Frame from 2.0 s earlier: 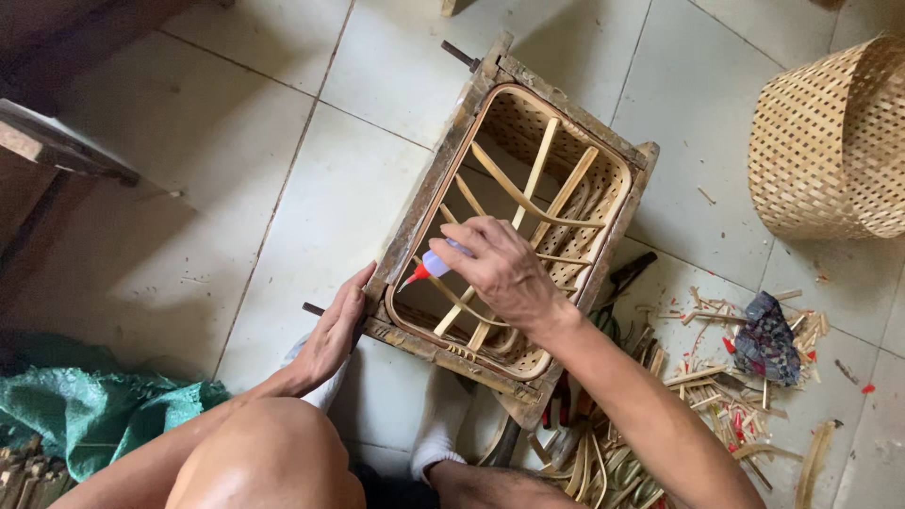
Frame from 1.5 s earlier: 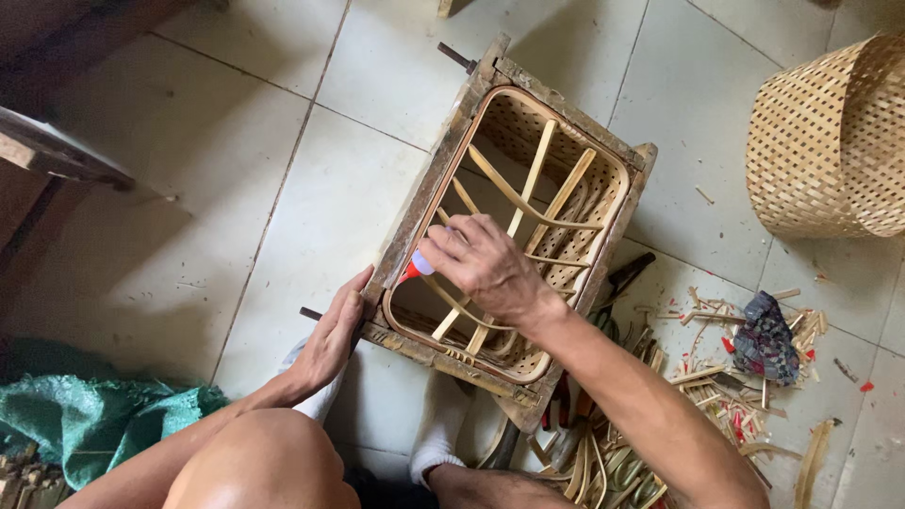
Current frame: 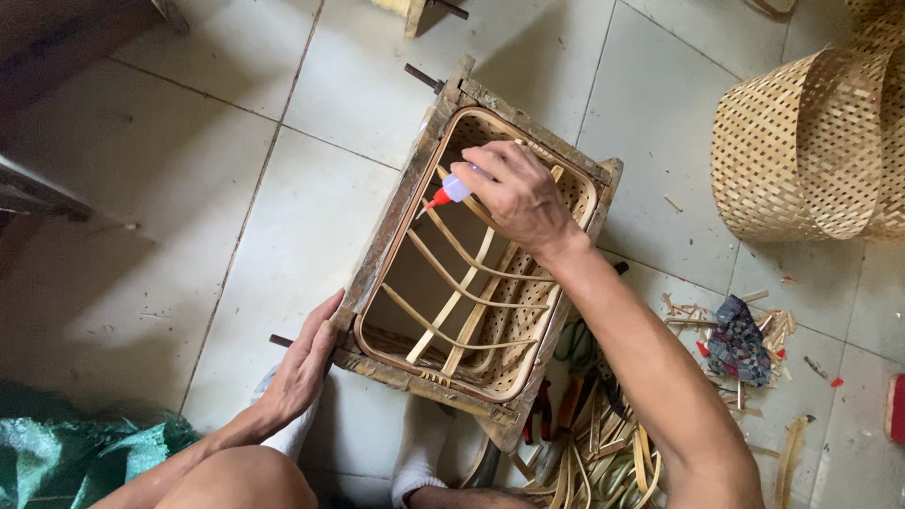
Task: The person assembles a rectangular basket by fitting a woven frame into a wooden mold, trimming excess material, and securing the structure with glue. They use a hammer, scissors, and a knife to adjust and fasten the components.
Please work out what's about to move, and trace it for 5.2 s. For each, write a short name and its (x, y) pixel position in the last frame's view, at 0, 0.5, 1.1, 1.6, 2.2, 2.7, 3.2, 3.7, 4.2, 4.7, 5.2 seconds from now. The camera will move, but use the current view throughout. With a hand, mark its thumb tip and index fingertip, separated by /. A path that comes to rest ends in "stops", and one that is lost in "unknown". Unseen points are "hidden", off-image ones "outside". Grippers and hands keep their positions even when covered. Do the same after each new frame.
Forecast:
small glue bottle with red nozzle: (455, 187) (446, 185) (432, 206) (444, 181) (475, 151) (494, 118) (559, 110) (560, 160) (554, 159) (584, 179) (609, 195)
left hand: (327, 328)/(341, 295) (329, 328)/(341, 296) (329, 330)/(341, 297) (331, 329)/(343, 296) (336, 329)/(347, 296) (335, 327)/(348, 295) (339, 328)/(349, 296) (347, 334)/(355, 299) stops
right hand: (471, 174)/(456, 164) (463, 175)/(449, 165) (449, 192)/(433, 180) (459, 167)/(447, 158) (495, 143)/(483, 131) (514, 103)/(502, 93) (571, 124)/(575, 98) (558, 178)/(572, 150) (556, 173)/(568, 150) (585, 188)/(595, 169) (606, 209)/(621, 186)

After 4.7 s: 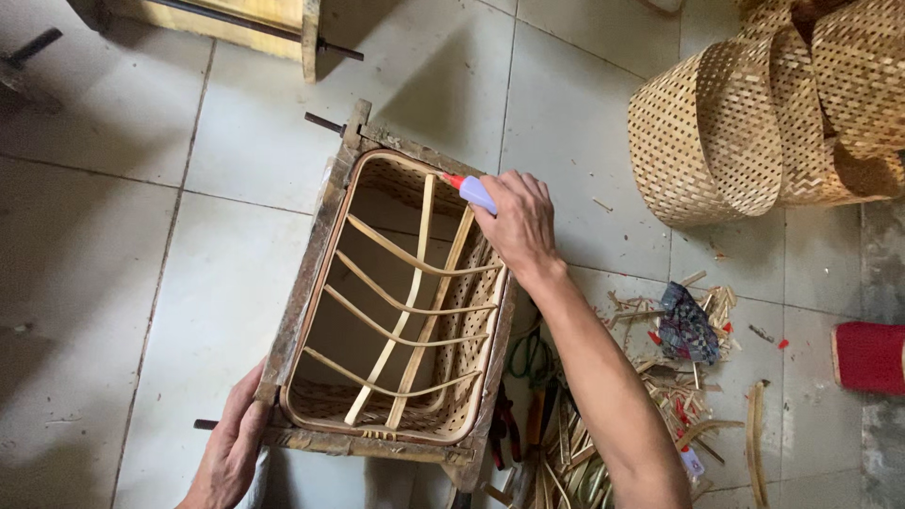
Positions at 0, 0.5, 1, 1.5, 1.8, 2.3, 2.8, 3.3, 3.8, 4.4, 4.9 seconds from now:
small glue bottle with red nozzle: (475, 192) (503, 204) (540, 223) (545, 244) (512, 312) (508, 309) (492, 362) (479, 401) (470, 444) (447, 447) (435, 443)
wooden mold with rectangular woven basket: (399, 297) (395, 296) (398, 293) (394, 292) (387, 285) (387, 286) (387, 279) (385, 275) (384, 273) (378, 264) (385, 262)
left hand: (260, 404)/(268, 365) (256, 404)/(266, 364) (256, 399)/(266, 363) (258, 403)/(265, 366) (256, 401)/(258, 362) (253, 404)/(255, 363) (255, 397)/(258, 357) (253, 395)/(254, 355) (251, 391)/(254, 352) (274, 407)/(247, 340) (277, 405)/(248, 340)
right hand: (478, 201)/(483, 181) (504, 218)/(512, 193) (539, 237)/(549, 211) (536, 262)/(547, 248) (519, 312)/(502, 316) (516, 310)/(501, 318) (500, 360)/(487, 370) (487, 404)/(477, 409) (474, 443)/(464, 450) (443, 463)/(456, 429) (432, 460)/(442, 425)

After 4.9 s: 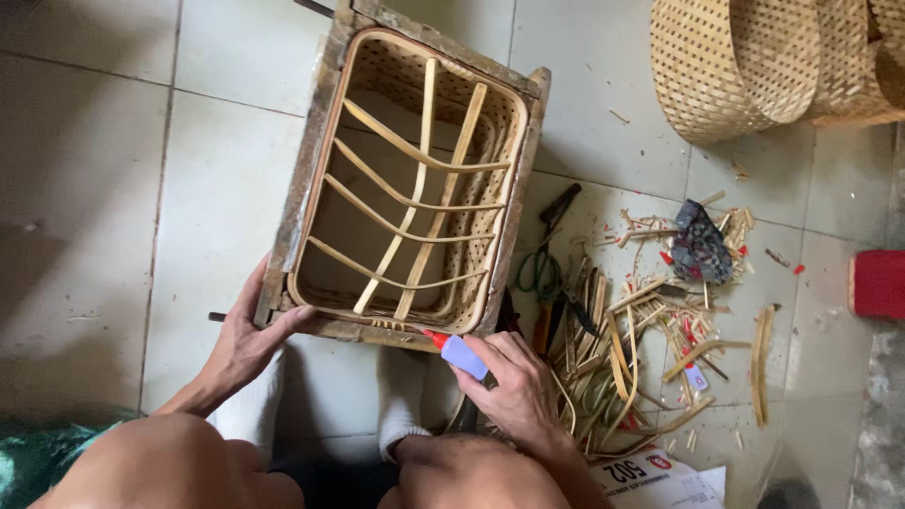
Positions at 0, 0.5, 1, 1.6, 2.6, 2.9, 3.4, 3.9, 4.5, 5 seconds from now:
small glue bottle with red nozzle: (461, 355) (429, 341) (561, 238) (565, 187) hidden hidden hidden hidden hidden hidden
wooden mold with rectangular woven basket: (410, 181) (407, 186) (417, 197) (417, 197) outside (453, 85) (367, 167) (365, 163) (370, 161) (362, 150)
left hand: (307, 312)/(276, 252) (304, 312)/(273, 252) (251, 252)/(269, 237) (334, 43)/(334, 83) outside (251, 176)/(264, 139) (252, 305)/(248, 304) (218, 369)/(201, 341) (278, 284)/(206, 207) (318, 325)/(322, 276)
right hand: (458, 371)/(468, 338) (431, 358)/(434, 326) (549, 258)/(556, 245) (547, 178)/(562, 182) (856, 117)/(757, 60) (552, 257)/(554, 275) (419, 340)/(427, 334) (424, 349)/(471, 326) (432, 339)/(475, 324) (430, 346)/(476, 309)

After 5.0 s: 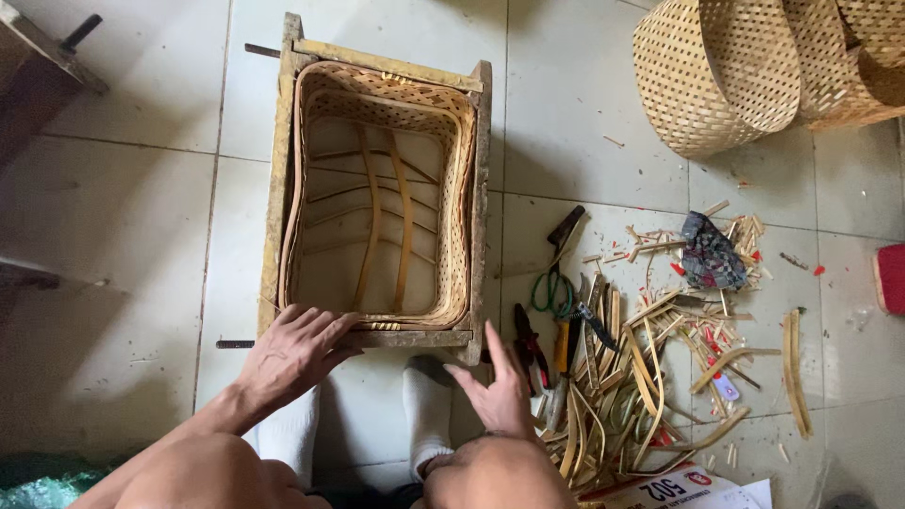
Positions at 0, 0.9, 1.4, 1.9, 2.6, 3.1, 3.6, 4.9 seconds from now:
wooden mold with rectangular woven basket: (380, 199) (334, 217) (376, 212) (373, 205) (378, 201) (376, 200) (380, 200) (383, 207)
knife with wooden handle: (561, 392) (552, 394) (590, 436) (513, 402) (524, 364) (524, 384) (517, 357) (378, 413)
left hand: (353, 352)/(354, 308) (368, 358)/(398, 314) (397, 359)/(418, 312) (399, 354)/(422, 315) (400, 355)/(436, 317) (399, 353)/(432, 316) (316, 335)/(295, 267) (312, 323)/(281, 282)
right hand: (454, 367)/(493, 330) (555, 382)/(560, 379) (581, 416)/(589, 416) (513, 412)/(503, 361) (527, 371)/(489, 342) (523, 400)/(497, 360) (506, 377)/(485, 327) (354, 416)/(350, 372)

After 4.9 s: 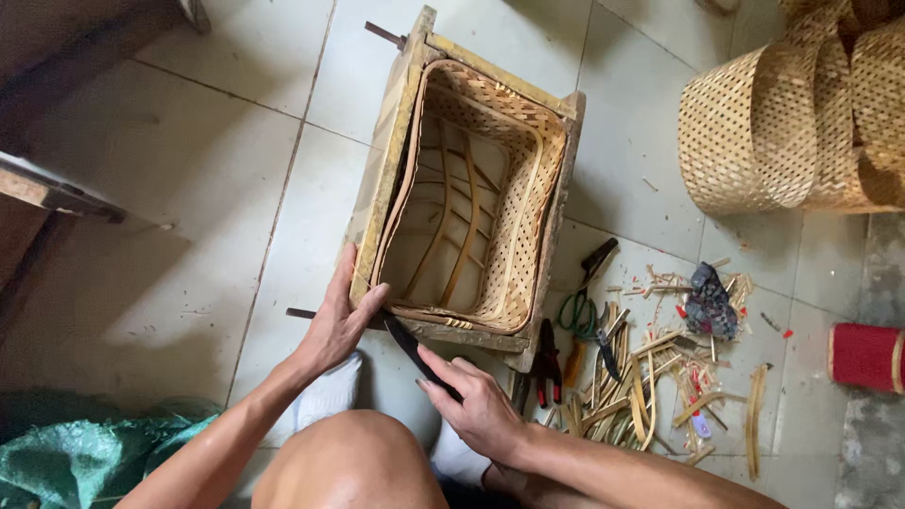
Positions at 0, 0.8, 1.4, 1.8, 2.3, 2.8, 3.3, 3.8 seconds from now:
knife with wooden handle: (450, 389) (488, 177) (346, 112) (490, 56) (587, 68) (563, 34) outside (615, 18)
left hand: (381, 293)/(349, 247) (387, 279)/(342, 233) (380, 278)/(340, 232) (377, 283)/(344, 233) (419, 176)/(362, 111) (410, 168)/(363, 109) (406, 172)/(367, 115) (407, 168)/(374, 114)
right hand: (424, 389)/(422, 346) (454, 212)/(454, 203) (348, 141)/(365, 147) (436, 113)/(445, 120) (535, 61)/(536, 55) (511, 48)/(516, 49) (517, 24)/(525, 21) (547, 24)/(533, 31)

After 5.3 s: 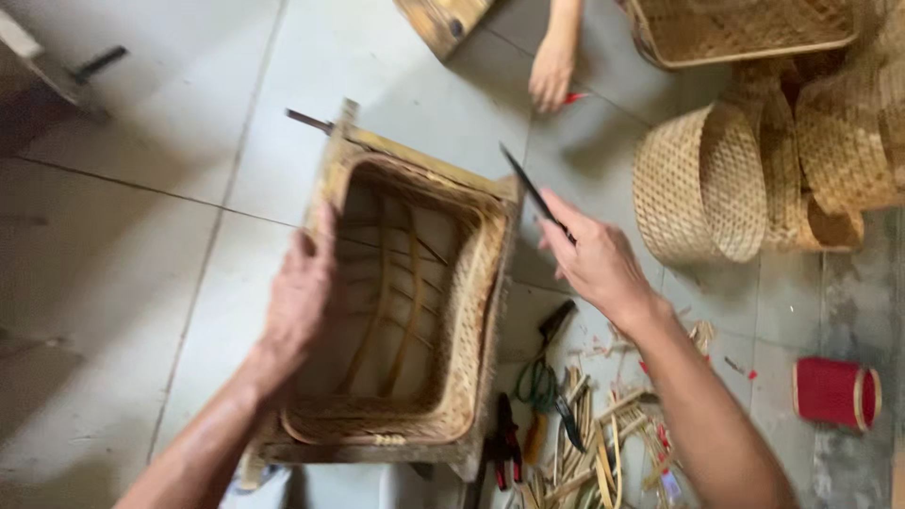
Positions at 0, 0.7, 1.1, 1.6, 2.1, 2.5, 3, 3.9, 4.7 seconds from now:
wooden mold with rectangular woven basket: (393, 300) (384, 324) (386, 327) (394, 316) (400, 314) (392, 299) (380, 293) (385, 293) (351, 296)
knife with wooden handle: (573, 238) (588, 222) (578, 201) (578, 363) (567, 353) (548, 360) (577, 446) (535, 501) (558, 428)
left hand: (302, 272)/(321, 206) (471, 224)/(443, 174) (474, 222)/(436, 188) (463, 301)/(466, 239) (500, 331)/(477, 310) (510, 346)/(468, 289) (490, 337)/(465, 285) (367, 459)/(393, 423) (300, 276)/(256, 209)
right hand: (545, 220)/(540, 183) (544, 219)/(542, 225) (542, 208)/(537, 210) (550, 321)/(542, 333) (535, 317)/(534, 332) (521, 318)/(516, 326) (567, 414)/(557, 406) (508, 490)/(497, 448) (544, 309)/(567, 293)

